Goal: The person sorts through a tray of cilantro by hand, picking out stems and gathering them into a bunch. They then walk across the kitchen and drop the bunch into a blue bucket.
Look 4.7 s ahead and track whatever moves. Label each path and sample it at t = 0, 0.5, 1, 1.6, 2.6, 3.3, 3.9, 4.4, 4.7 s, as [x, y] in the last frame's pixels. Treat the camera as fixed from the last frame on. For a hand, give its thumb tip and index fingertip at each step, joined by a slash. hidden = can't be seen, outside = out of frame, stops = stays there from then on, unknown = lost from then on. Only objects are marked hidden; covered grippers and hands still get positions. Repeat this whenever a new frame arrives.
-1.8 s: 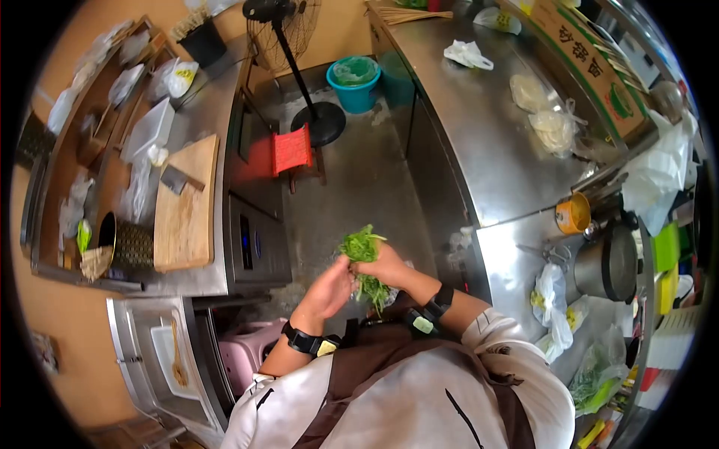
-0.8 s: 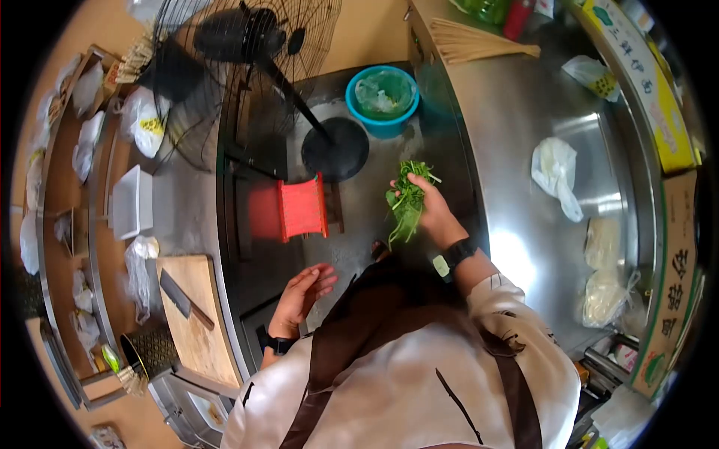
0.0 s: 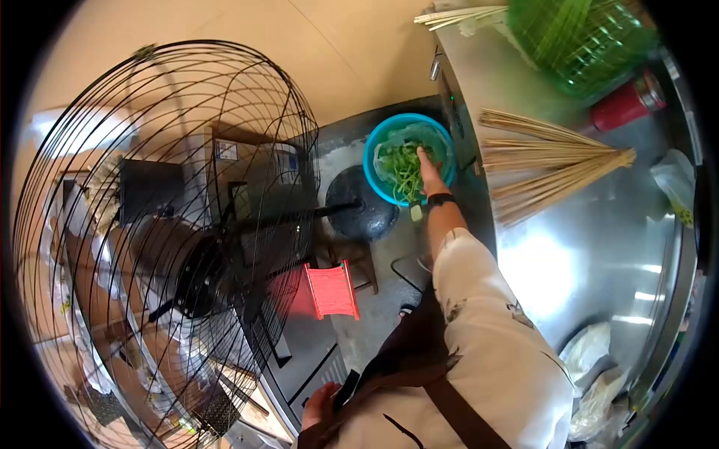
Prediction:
bunch of cilantro scraps: [406, 169] [418, 158] [418, 158] hidden hidden hidden hidden hidden hidden
left hand: [327, 387]/[332, 382] [332, 388]/[338, 380] [340, 441]/[352, 434] outside outside outside outside outside outside
right hand: [416, 148]/[429, 158] [417, 237]/[418, 234] [379, 294]/[389, 296] [342, 406]/[344, 405] outside outside outside outside outside

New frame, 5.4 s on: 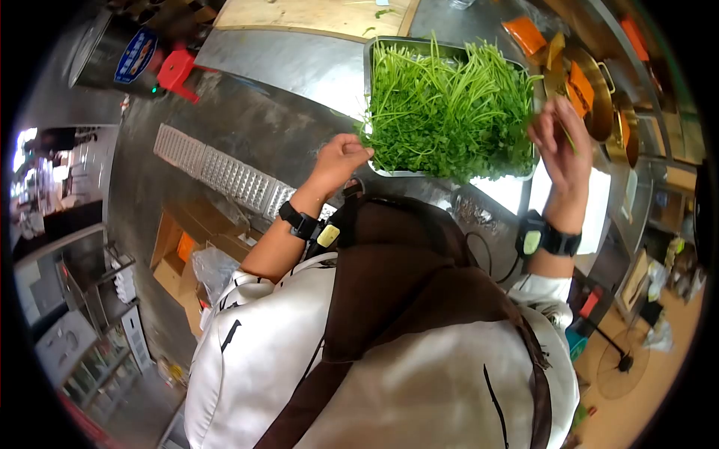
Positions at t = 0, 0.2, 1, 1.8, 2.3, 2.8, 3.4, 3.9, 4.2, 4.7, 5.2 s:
small bunch of cilantro sprigs: [564, 132] [462, 67] [454, 111] [525, 120] [426, 120] [419, 131] [454, 164] [412, 118] [410, 140] [367, 159] [391, 125]
left hand: [368, 148]/[360, 139] [363, 149]/[359, 139] [369, 149]/[368, 139] [367, 150]/[363, 141] [376, 146]/[364, 130] [416, 147]/[423, 131] [451, 166]/[448, 172] [414, 104]/[420, 109] [404, 136]/[416, 135] [362, 149]/[372, 149] [394, 122]/[399, 110]
right hand: [564, 100]/[548, 104] [453, 64]/[461, 61] [454, 108]/[447, 105] [527, 119]/[521, 119] [426, 147]/[422, 126] [427, 133]/[423, 141] [461, 146]/[460, 158] [486, 96]/[481, 105] [424, 71]/[430, 74] [421, 70]/[425, 68] [460, 52]/[460, 57]

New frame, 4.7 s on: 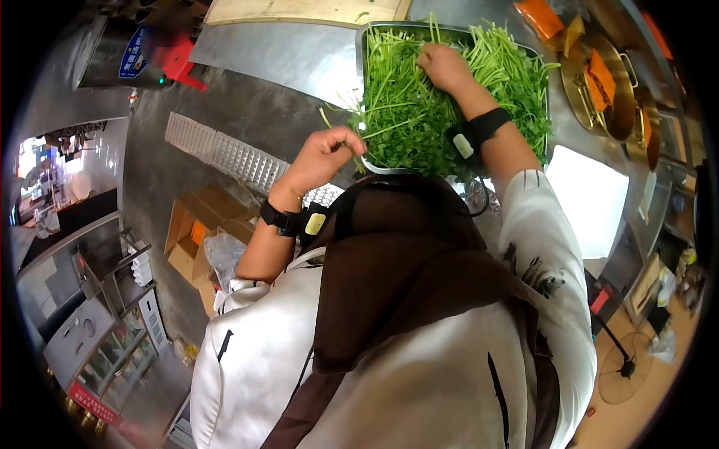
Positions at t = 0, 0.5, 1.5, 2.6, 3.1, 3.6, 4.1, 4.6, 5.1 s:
small bunch of cilantro sprigs: [355, 159] [380, 123] [410, 100] [352, 112] [391, 138] [402, 126] [372, 136] [384, 141] [408, 124]
left hand: [350, 149]/[360, 149] [383, 120]/[389, 106] [417, 90]/[419, 83] [354, 92]/[367, 97] [406, 116]/[413, 115] [411, 105]/[415, 109] [386, 108]/[395, 116] [402, 117]/[412, 121] [433, 126]/[425, 119]
right hand: [420, 56]/[426, 54] [459, 37]/[460, 44] [499, 24]/[491, 27] [444, 122]/[443, 115] [467, 108]/[465, 106] [483, 112]/[484, 103] [455, 102]/[455, 100] [466, 102]/[460, 102] [465, 115]/[451, 96]

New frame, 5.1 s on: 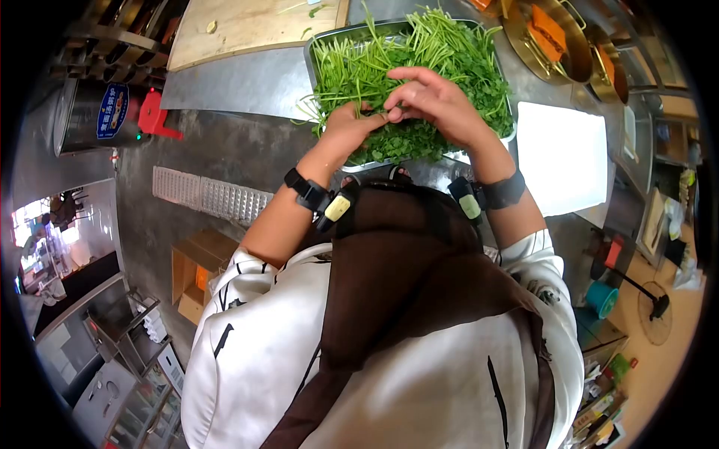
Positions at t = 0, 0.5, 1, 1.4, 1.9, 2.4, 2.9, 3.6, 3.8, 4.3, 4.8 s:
small bunch of cilantro sprigs: [365, 116] [344, 110] [355, 93] [320, 98] [281, 52] [340, 98] [320, 113] [362, 109] [351, 106] [301, 95] [313, 118]
left hand: [388, 111]/[380, 107] [364, 110]/[354, 102] [366, 88]/[370, 92] [320, 79]/[322, 84] [290, 48]/[295, 51] [343, 94]/[338, 93] [319, 89]/[318, 77] [361, 80]/[369, 86] [346, 77]/[352, 86] [287, 84]/[288, 100] [314, 105]/[319, 90]
right hand: [407, 86]/[392, 75] [479, 56]/[442, 55] [437, 48]/[411, 41] [375, 111]/[371, 94] [383, 99]/[383, 92] [384, 87]/[384, 84] [429, 61]/[425, 59] [401, 79]/[382, 72] [408, 82]/[392, 73] [398, 140]/[404, 131] [436, 74]/[432, 74]

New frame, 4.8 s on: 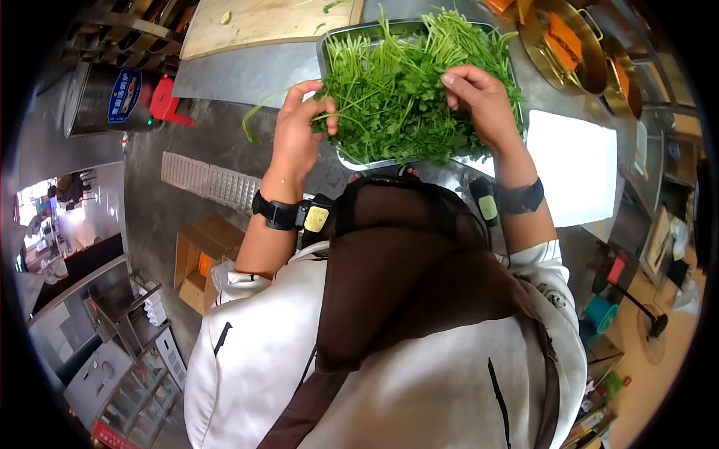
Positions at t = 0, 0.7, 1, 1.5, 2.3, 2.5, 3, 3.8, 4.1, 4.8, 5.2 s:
small bunch of cilantro sprigs: [320, 114] [404, 95] [386, 104] [333, 95] [350, 186] [346, 187] [349, 208] hidden hidden hidden [398, 100]
left hand: [322, 102]/[327, 87] [414, 90]/[408, 84] [390, 79]/[389, 83] [326, 61]/[333, 68] [357, 163]/[360, 169] [360, 158]/[359, 163] [364, 188]/[379, 182] [405, 141]/[416, 129] [376, 133]/[374, 112] [421, 114]/[413, 102] [416, 98]/[407, 96]
right hand: [446, 76]/[442, 76] [421, 75]/[416, 77] [401, 105]/[398, 93] [409, 110]/[405, 101] [371, 195]/[376, 193] [369, 209]/[368, 201] [461, 109]/[459, 104] [423, 102]/[427, 101] [455, 90]/[456, 89] [466, 81]/[462, 82] [471, 74]/[470, 74]

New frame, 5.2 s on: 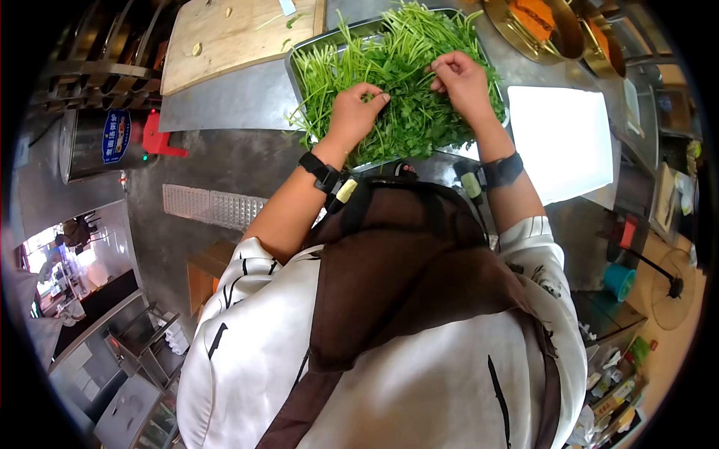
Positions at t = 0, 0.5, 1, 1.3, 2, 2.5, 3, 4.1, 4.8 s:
small bunch of cilantro sprigs: [368, 101] [341, 110] [360, 103] [344, 103] [315, 142] [308, 159] [338, 172] [346, 145] [307, 172]
left hand: [385, 97]/[377, 96] [338, 69]/[339, 72] [377, 73]/[370, 70] [346, 72]/[345, 77] [316, 107]/[320, 113] [313, 121]/[325, 126] [348, 127]/[369, 134] [344, 113]/[342, 127] [302, 139]/[310, 145]
right hand: [435, 61]/[435, 62] [433, 47]/[432, 47] [399, 53]/[389, 48] [375, 93]/[367, 89] [411, 20]/[405, 17] [393, 94]/[395, 89] [389, 99]/[388, 97] [379, 114]/[378, 113] [385, 95]/[382, 86]

